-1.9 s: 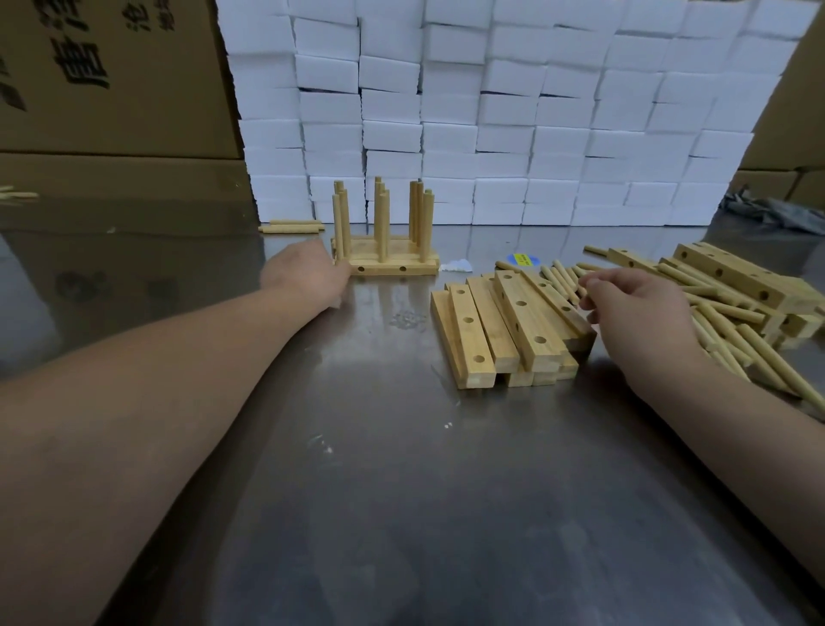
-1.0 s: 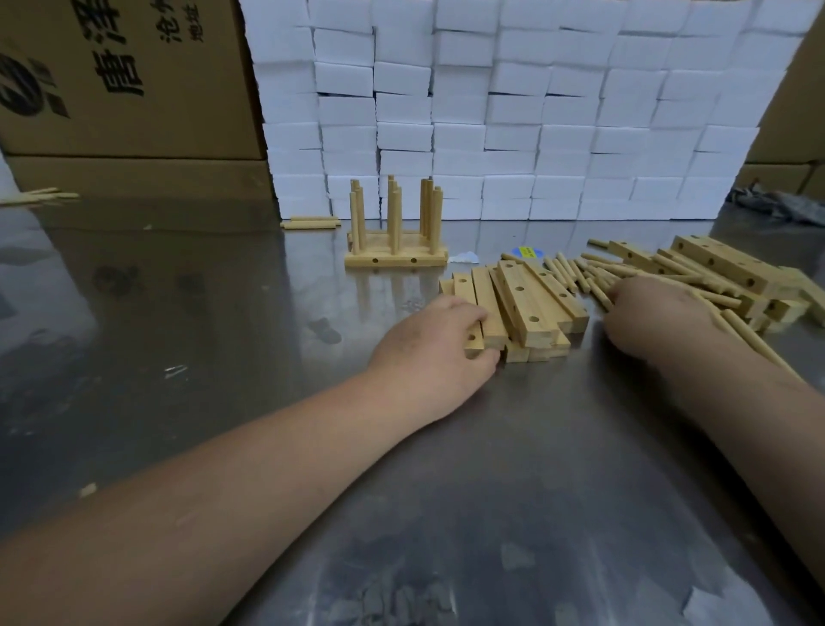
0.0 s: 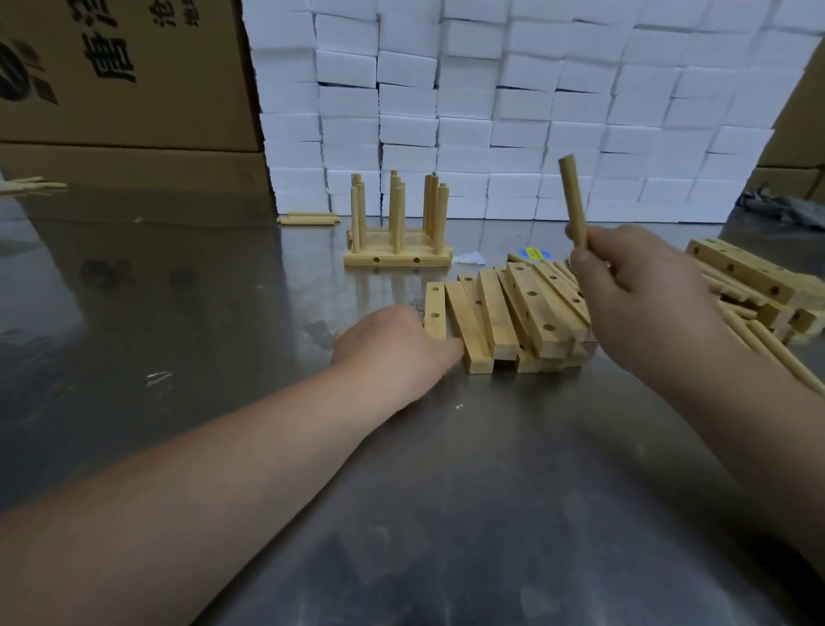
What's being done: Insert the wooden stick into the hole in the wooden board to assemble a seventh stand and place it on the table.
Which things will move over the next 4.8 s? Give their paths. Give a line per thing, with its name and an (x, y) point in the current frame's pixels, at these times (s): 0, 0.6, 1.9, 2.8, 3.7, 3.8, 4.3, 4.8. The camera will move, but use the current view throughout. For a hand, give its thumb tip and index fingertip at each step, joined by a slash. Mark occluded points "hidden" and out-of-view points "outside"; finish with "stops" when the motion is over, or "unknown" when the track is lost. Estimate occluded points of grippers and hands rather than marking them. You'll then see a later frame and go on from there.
wooden board with holes: (436, 318) (408, 253) (448, 248) (457, 248) (452, 233) (454, 234) (398, 250) (402, 247)
wooden stick: (576, 217) (509, 262) (503, 315) (507, 317) (503, 318) (506, 316) (472, 284) (475, 285)
left hand: (458, 334)/(438, 348) (374, 271)/(396, 254) (424, 257)/(459, 279) (433, 260)/(465, 269) (437, 258)/(461, 277) (434, 255)/(462, 280) (386, 265)/(417, 272) (387, 264)/(413, 273)
right hand: (575, 242)/(572, 275) (531, 286)/(488, 269) (494, 320)/(472, 304) (492, 329)/(477, 311) (493, 294)/(486, 324) (490, 293)/(480, 320) (659, 310)/(653, 315) (682, 309)/(686, 308)

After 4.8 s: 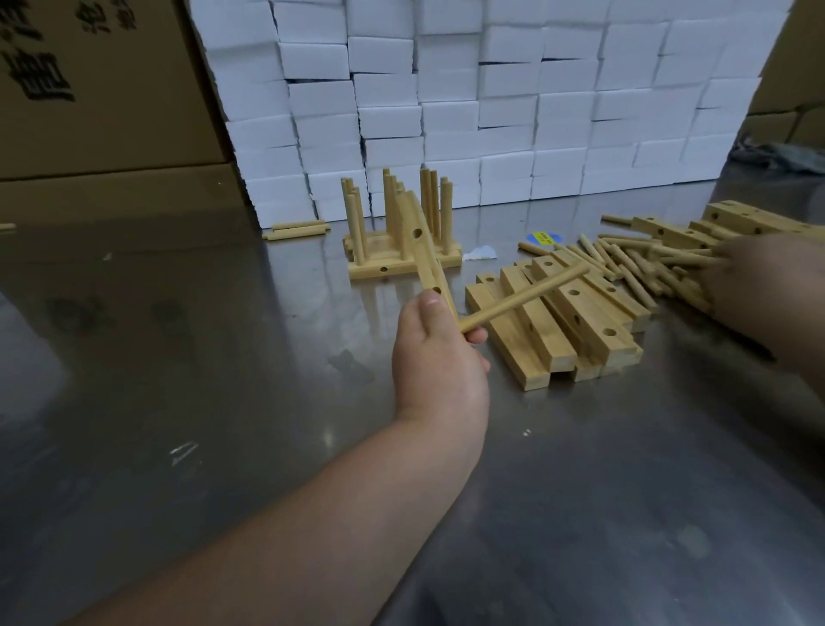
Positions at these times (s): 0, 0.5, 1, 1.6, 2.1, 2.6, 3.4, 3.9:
wooden board with holes: (427, 261) (476, 260) (502, 275) (500, 286) (506, 306) (512, 311) (519, 303) (465, 302)
wooden stick: (523, 297) (553, 342) (571, 382) (579, 390) (592, 399) (594, 404) (608, 408) (552, 349)
pale wooden stick: hidden (597, 278) (591, 294) (587, 307) (598, 319) (595, 325) (595, 316) (536, 279)
left hand: (419, 285)/(452, 292) (450, 296)/(502, 303) (469, 282)/(517, 278) (480, 293)/(520, 289) (486, 297)/(532, 274) (479, 291)/(541, 333) (496, 295)/(550, 274) (447, 292)/(487, 301)
right hand: (714, 281)/(715, 279) (594, 294)/(584, 264) (582, 306)/(561, 265) (581, 316)/(548, 299) (577, 333)/(559, 324) (579, 339)/(542, 325) (576, 301)/(569, 333) (679, 284)/(647, 276)

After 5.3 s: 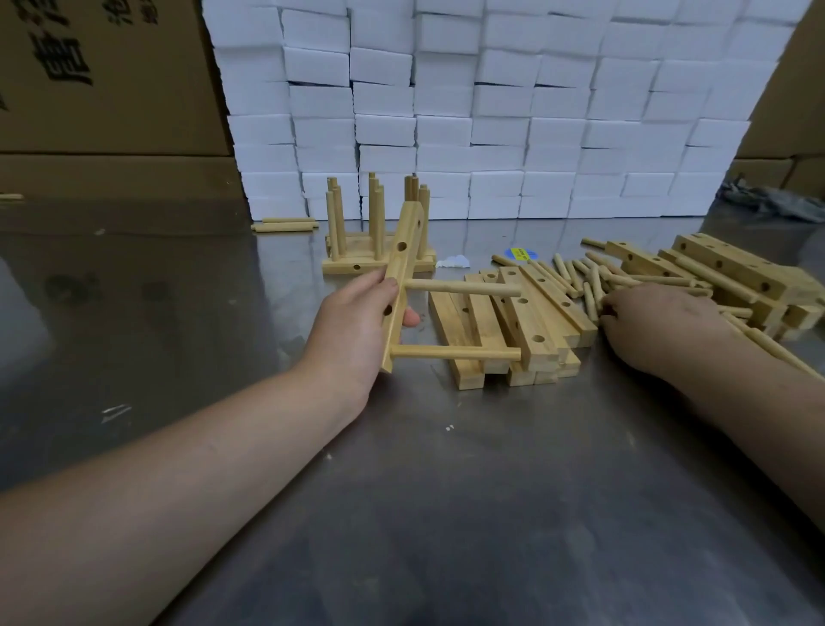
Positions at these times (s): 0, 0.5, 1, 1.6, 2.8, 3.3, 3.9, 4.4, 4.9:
wooden board with holes: (400, 281) (398, 280) (398, 283) (408, 290) (431, 325) (429, 344) (427, 351) stops
wooden stick: (455, 351) (451, 353) (450, 355) (463, 368) (491, 430) (508, 449) (496, 459) (501, 462) (497, 472)
pale wooden stick: (462, 287) (464, 290) (463, 292) (473, 296) (515, 348) (522, 358) (514, 368) (519, 366) (520, 381)
wooden stick: hidden hidden hidden (555, 240) (529, 274) (528, 281) (530, 302) (534, 292) (539, 292)
left hand: (386, 274)/(413, 268) (387, 273)/(411, 269) (385, 274)/(412, 269) (392, 289)/(429, 276) (435, 310)/(459, 250) (443, 330)/(469, 253) (450, 295)/(465, 243) (456, 288)/(476, 246) (463, 297)/(476, 241)
right hand: (612, 311)/(609, 319) (618, 310)/(588, 301) (621, 312)/(617, 310) (599, 238)/(577, 247) (538, 279)/(520, 251) (537, 288)/(510, 264) (526, 307)/(502, 286) (532, 295)/(512, 276) (528, 287)/(507, 280)

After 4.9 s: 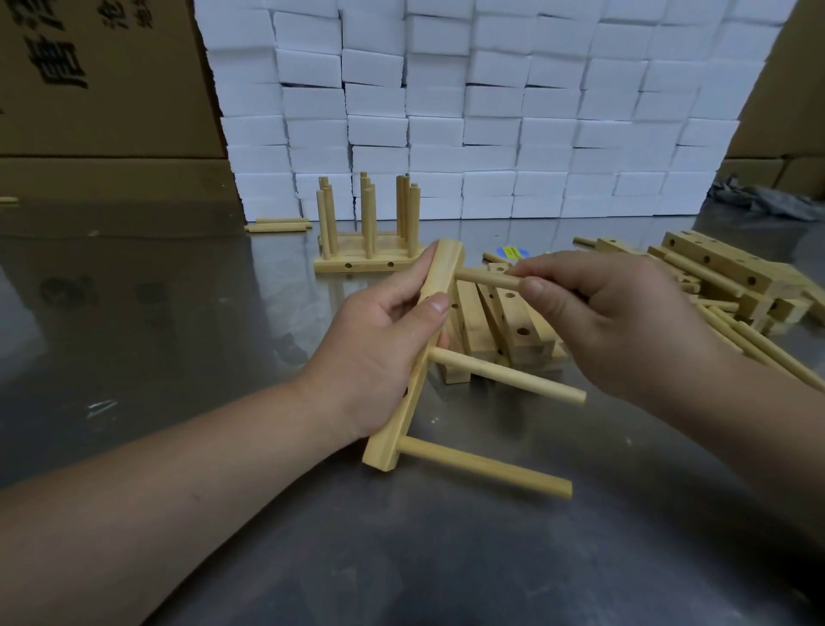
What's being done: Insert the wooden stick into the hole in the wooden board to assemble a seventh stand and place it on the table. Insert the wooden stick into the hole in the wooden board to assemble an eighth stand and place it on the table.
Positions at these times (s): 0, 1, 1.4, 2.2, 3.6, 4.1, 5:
wooden board with holes: (418, 351) (409, 354) (416, 356) (464, 276) (369, 268) stops
wooden stick: (485, 466) (325, 314) (304, 306) (378, 209) (326, 224) stops
pale wooden stick: (508, 376) (423, 273) (421, 278) (453, 205) (369, 222) stops
wooden stick: (522, 284) (498, 231) (525, 243) (546, 191) (414, 218) stops
left hand: (447, 289)/(458, 233) (445, 307)/(496, 325) (450, 305)/(505, 341) (397, 277)/(390, 253) (334, 267)/(318, 298) (449, 298)/(443, 270) (504, 367)/(495, 310)
right hand: (512, 279)/(492, 273) (502, 333)/(486, 237) (497, 346)/(472, 310) (532, 275)/(529, 227) (554, 268)/(533, 262) (592, 307)/(571, 296) (605, 316)/(609, 320)

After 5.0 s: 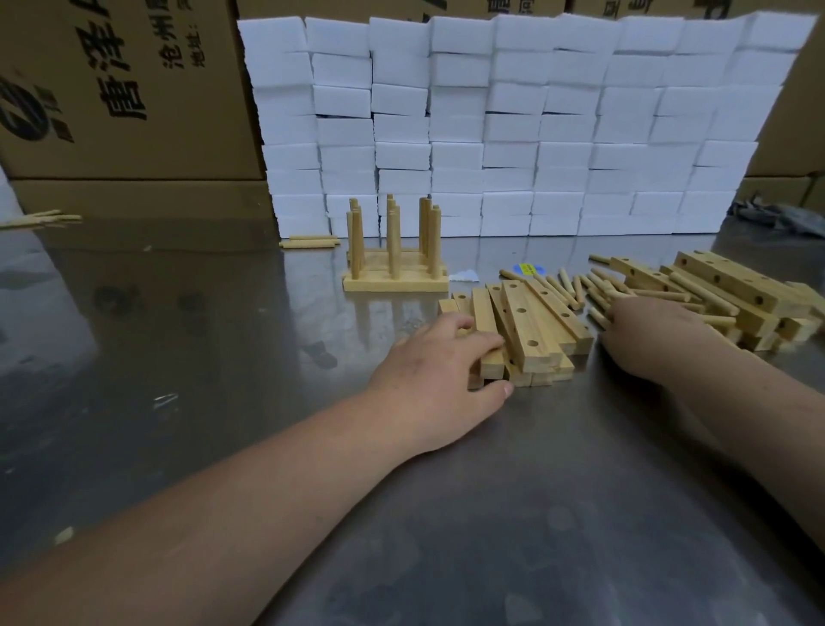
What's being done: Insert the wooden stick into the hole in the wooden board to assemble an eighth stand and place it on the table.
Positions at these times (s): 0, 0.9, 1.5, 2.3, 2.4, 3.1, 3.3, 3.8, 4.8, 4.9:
wooden board with holes: (487, 329) (444, 307) (465, 272) (450, 266) (458, 266) (458, 248) (432, 258) (440, 276) stops
wooden stick: hidden (499, 315) (513, 319) (501, 343) (501, 345) (501, 342) (495, 335) (483, 353) (474, 364) (475, 362)
wooden stick: hidden hidden hidden hidden hidden hidden hidden hidden (581, 258) (550, 262)
left hand: (514, 375)/(507, 323) (429, 308)/(422, 289) (439, 286)/(470, 292) (446, 289)/(471, 305) (439, 286)/(471, 306) (442, 277)/(460, 265) (417, 282)/(445, 303) (420, 291)/(448, 311) (416, 293)/(446, 304) (416, 291)/(446, 301)
right hand: (615, 332)/(619, 335) (508, 320)/(473, 302) (514, 327)/(489, 309) (484, 350)/(471, 335) (485, 353)/(473, 339) (475, 334)/(468, 356) (545, 264)/(529, 304) (575, 304)/(553, 301) (592, 269)/(579, 271) (567, 271)/(546, 268)

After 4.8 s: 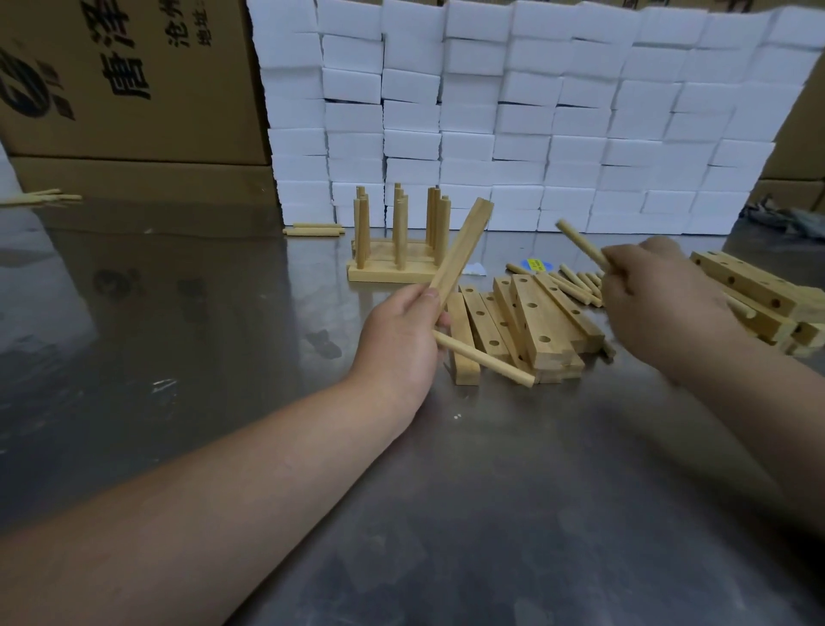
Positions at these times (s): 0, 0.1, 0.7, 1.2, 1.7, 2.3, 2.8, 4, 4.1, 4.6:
wooden board with holes: (455, 266) (454, 268) (467, 266) (472, 280) (475, 288) (476, 278) (478, 273) (447, 285) (451, 284) (464, 289)
wooden stick: (483, 359) (484, 356) (497, 355) (514, 376) (514, 392) (517, 389) (519, 391) (491, 371) (493, 374) (498, 388)
wooden stick: (596, 253) (564, 256) (531, 288) (533, 302) (532, 312) (533, 305) (533, 300) (515, 298) (519, 299) (533, 311)
wooden stick: hidden hidden hidden hidden hidden hidden hidden (615, 296) (602, 276) (546, 279)
left hand: (425, 283)/(457, 295) (425, 282)/(456, 292) (437, 285)/(464, 257) (441, 300)/(476, 279) (460, 289)/(474, 253) (468, 280)/(492, 238) (474, 277)/(497, 233) (437, 274)/(463, 264) (438, 278)/(465, 254) (450, 292)/(469, 256)
right hand: (607, 265)/(593, 267) (583, 266)/(559, 263) (566, 294)/(536, 302) (543, 303)/(530, 309) (533, 320)/(511, 298) (527, 304)/(509, 303) (535, 283)/(517, 305) (638, 304)/(632, 317) (624, 280)/(608, 286) (570, 282)/(544, 278)

